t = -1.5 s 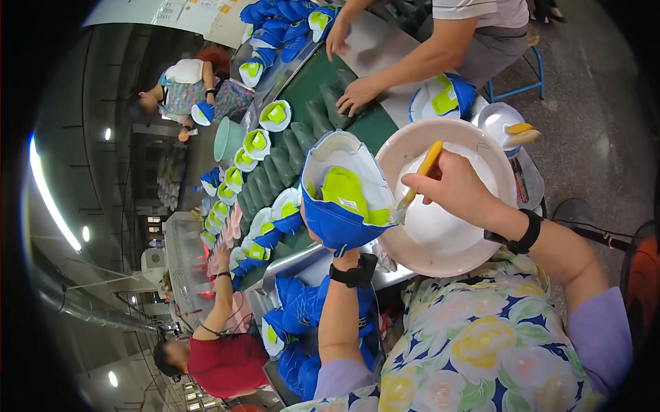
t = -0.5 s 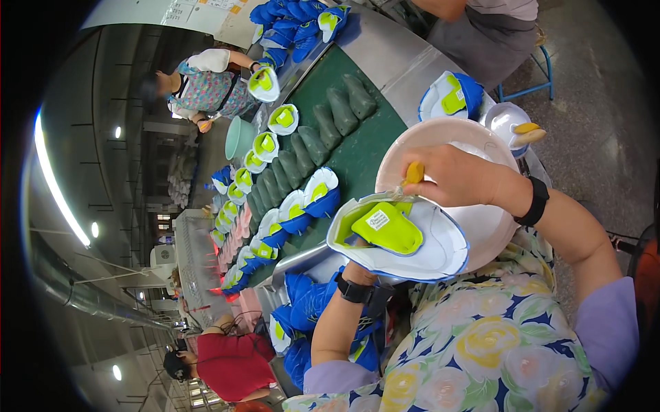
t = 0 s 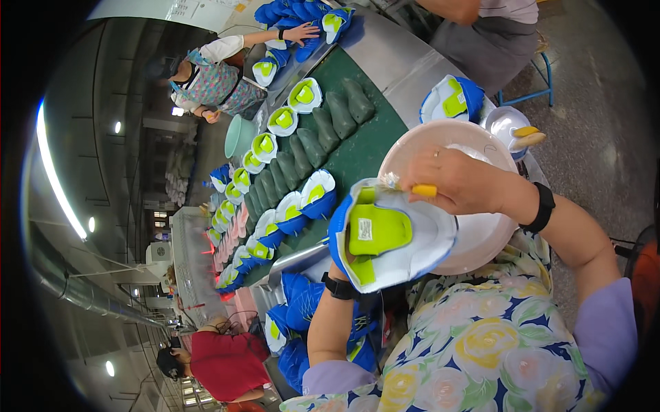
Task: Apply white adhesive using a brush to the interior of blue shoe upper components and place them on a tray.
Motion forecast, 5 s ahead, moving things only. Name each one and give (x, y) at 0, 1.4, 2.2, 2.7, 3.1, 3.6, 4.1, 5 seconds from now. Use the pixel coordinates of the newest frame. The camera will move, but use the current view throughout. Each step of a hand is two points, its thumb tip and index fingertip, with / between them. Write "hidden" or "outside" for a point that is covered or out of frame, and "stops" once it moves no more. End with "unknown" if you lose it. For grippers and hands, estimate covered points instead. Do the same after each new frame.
yellow-handled brush: (412, 188) (427, 182) (418, 213) (451, 191) (424, 158) (437, 149) (434, 180) (426, 163)
blue shoe upper: (392, 235) (329, 176) stops
blue shoe upper: hidden (343, 310) (306, 304) (264, 318) (344, 258) (369, 202) (357, 193) (403, 229)
left hand: (350, 202)/(372, 190) (320, 296)/(332, 269) (334, 303)/(341, 286) (256, 323)/(245, 315) (309, 251)/(312, 233) (349, 208)/(345, 194) (328, 201)/(322, 189) (365, 211)/(385, 196)
right hand: (419, 198)/(414, 185) (427, 193)/(430, 182) (422, 227)/(422, 217) (452, 198)/(454, 188) (423, 168)/(424, 156) (428, 151)/(443, 144) (425, 180)/(436, 178) (420, 173)/(426, 158)

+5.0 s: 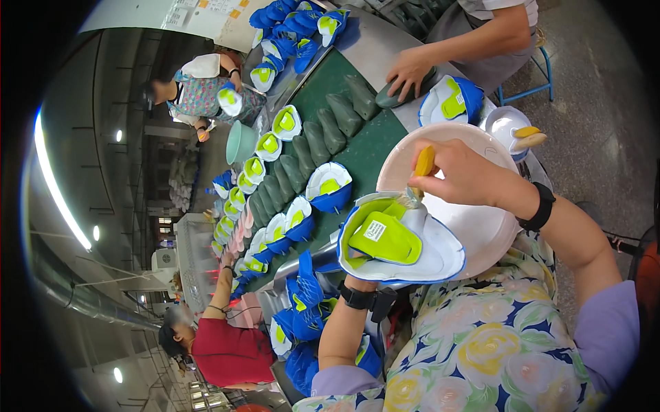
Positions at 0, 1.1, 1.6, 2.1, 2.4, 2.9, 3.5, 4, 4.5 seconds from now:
yellow-handled brush: (421, 173) (433, 174) (465, 193) (439, 182) (433, 231) (443, 208) (454, 178) (425, 141) (436, 176)
blue shoe upper: (400, 239) (360, 219) (346, 170) (327, 192) stops
blue shoe upper: hidden hidden (274, 305) (274, 305) (289, 302) (288, 308) (293, 295) (372, 218) (361, 195)
blue shoe upper: (304, 285) (304, 285) (304, 285) (321, 276) (327, 280) (380, 264) stops
left hand: (363, 220)/(382, 204) (339, 210)/(344, 199) (354, 198)/(341, 186) (320, 299)/(318, 280) (330, 309)/(324, 303) (308, 307)/(293, 303) (271, 294)/(275, 279) (339, 202)/(349, 186) (340, 198)/(336, 185)
right hand: (415, 184)/(420, 167) (427, 180)/(440, 171) (461, 195)/(467, 187) (433, 189)/(443, 181) (434, 241)/(436, 228) (446, 216)/(448, 206) (453, 193)/(451, 179) (421, 159)/(430, 139) (427, 171)/(438, 174)

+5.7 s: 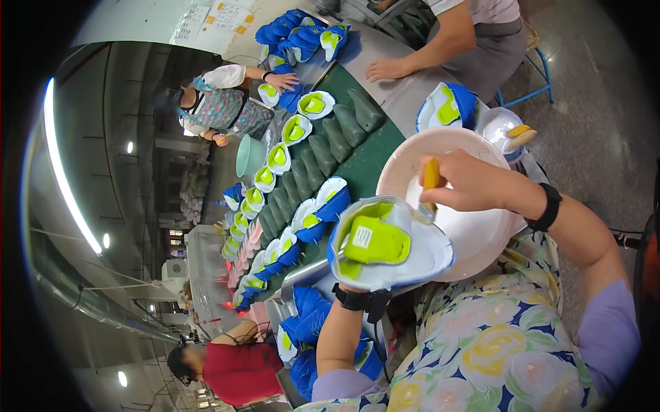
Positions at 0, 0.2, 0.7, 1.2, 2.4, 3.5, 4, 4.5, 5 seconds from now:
yellow-handled brush: (430, 183) (414, 179) (400, 177) (441, 190) (435, 212) (417, 161) (416, 201) (418, 212) (405, 203)
blue shoe upper: (390, 243) (390, 241) (385, 239) (342, 181) (337, 201) stops
blue shoe upper: (382, 270) (382, 270) (382, 270) (382, 270) (354, 284) (365, 225) (351, 217) (382, 260) (398, 254)
left hand: (347, 223)/(370, 204) (343, 222)/(365, 205) (336, 223)/(355, 207) (343, 193)/(342, 185) (354, 288)/(354, 268) (333, 222)/(327, 210) (334, 224)/(314, 217) (366, 239)/(385, 222) (380, 240)/(397, 225)
right hand: (427, 199)/(431, 184) (416, 195)/(414, 177) (394, 189)/(404, 171) (436, 193)/(445, 186) (436, 222)/(436, 210) (408, 171)/(423, 154) (406, 198)/(419, 199) (422, 227)/(420, 210) (404, 218)/(407, 204)

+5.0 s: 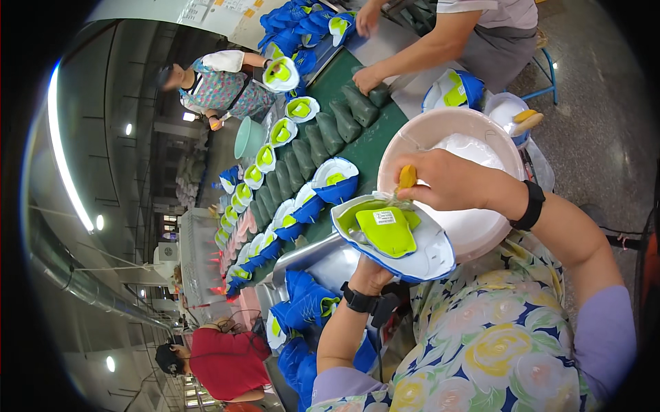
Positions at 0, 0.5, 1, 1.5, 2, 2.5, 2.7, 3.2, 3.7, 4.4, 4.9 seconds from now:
yellow-handled brush: (404, 181) (400, 180) (400, 165) (457, 178) (466, 179) (445, 180) (416, 201) (432, 206) (415, 132) (425, 170) (415, 173)
blue shoe upper: (394, 238) (394, 239) (395, 236) (353, 173) (333, 192) stops
blue shoe upper: (307, 301) (307, 301) (307, 301) (307, 301) (307, 301) (301, 291) (352, 257) (311, 243) (379, 207) (367, 190) (369, 185)
left hand: (375, 223)/(393, 210) (358, 215)/(375, 201) (345, 215)/(363, 201) (348, 182)/(346, 176) (331, 221)/(319, 205) (324, 297)/(324, 283) (354, 270)/(356, 254) (281, 239)/(286, 230) (346, 181)/(354, 177) (336, 202)/(314, 187) (347, 205)/(332, 189)
right hand: (402, 196)/(406, 182) (403, 197)/(405, 182) (396, 178)/(405, 160) (454, 181)/(462, 174) (463, 172)/(465, 166) (441, 182)/(448, 171) (415, 209)/(419, 198) (442, 217)/(438, 207) (412, 145)/(418, 128) (414, 169)/(428, 172) (405, 177)/(419, 169)

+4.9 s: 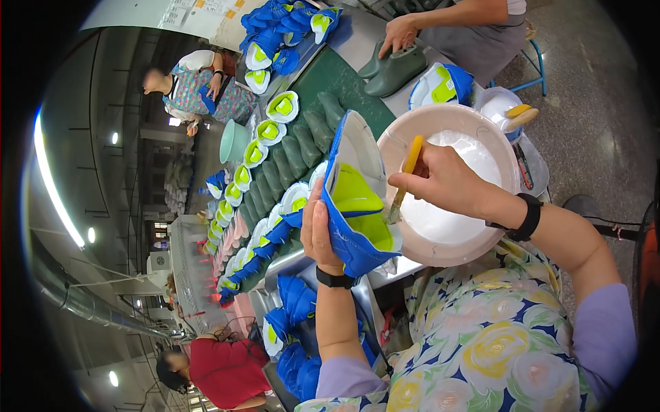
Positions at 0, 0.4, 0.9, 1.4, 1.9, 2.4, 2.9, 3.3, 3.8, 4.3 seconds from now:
yellow-handled brush: (405, 177) (417, 181) (390, 198) (413, 174) (429, 206) (423, 172) (465, 181) (474, 186) (453, 175) (450, 197)
blue shoe upper: (358, 196) (347, 204) (395, 260) (393, 247) (376, 251) (346, 223) (326, 162) (290, 205) stops
blue shoe upper: (328, 318) (328, 318) (328, 318) (328, 318) (328, 318) (328, 318) (328, 318) (328, 318) (338, 318) (305, 284)
left hand: (335, 215)/(319, 200) (323, 193)/(306, 179) (374, 221)/(389, 209) (377, 215)/(378, 206) (350, 216)/(357, 207) (324, 211)/(326, 205) (340, 176)/(332, 166) (320, 229)/(314, 218) (337, 316)/(314, 308) (327, 279)/(312, 266)
right hand: (395, 182)/(409, 172) (406, 190)/(413, 178) (392, 217)/(387, 201) (411, 190)/(415, 174) (428, 218)/(423, 202) (420, 184)/(433, 172) (465, 183)/(468, 173) (481, 186)/(477, 179) (454, 176)/(456, 167) (452, 201)/(452, 190)

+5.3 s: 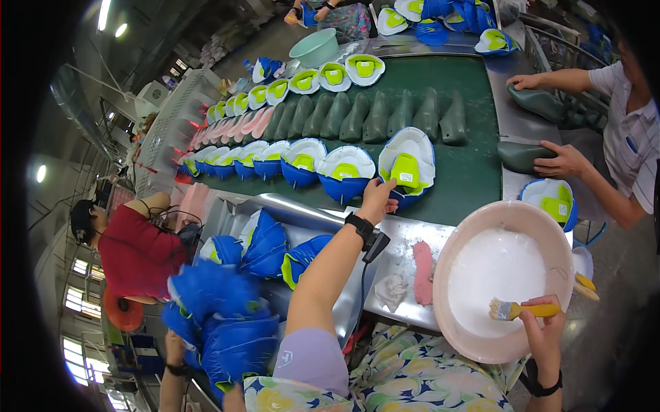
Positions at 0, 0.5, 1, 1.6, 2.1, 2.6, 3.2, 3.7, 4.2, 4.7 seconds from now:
yellow-handled brush: (524, 310) (525, 307) (524, 309) (524, 311) (526, 312) (527, 317) (531, 328) (532, 321) (539, 311) (531, 286)
blue shoe upper: (407, 167) (388, 172) (387, 169) (401, 164) (386, 159) (331, 147) (376, 169) (377, 176) stops
blue shoe upper: (307, 260) (307, 260) (307, 260) (307, 260) (307, 260) (307, 260) (307, 260) (307, 260) (331, 288) (399, 283)
left hand: (394, 179)/(383, 180) (333, 184)/(332, 198) (381, 190)/(374, 189) (380, 180)/(373, 190) (379, 180)/(378, 180) (333, 185)/(328, 172) (368, 174)/(370, 177) (302, 221)/(310, 203) (336, 278)/(343, 267) (358, 224)/(394, 225)
right hand: (525, 313)/(529, 309) (526, 311)/(530, 305) (524, 313)/(528, 307) (526, 315)/(529, 310) (527, 316)/(531, 311) (529, 322)/(535, 313) (532, 332)/(537, 325) (535, 326)/(540, 318) (542, 313)/(546, 307) (534, 283)/(535, 278)

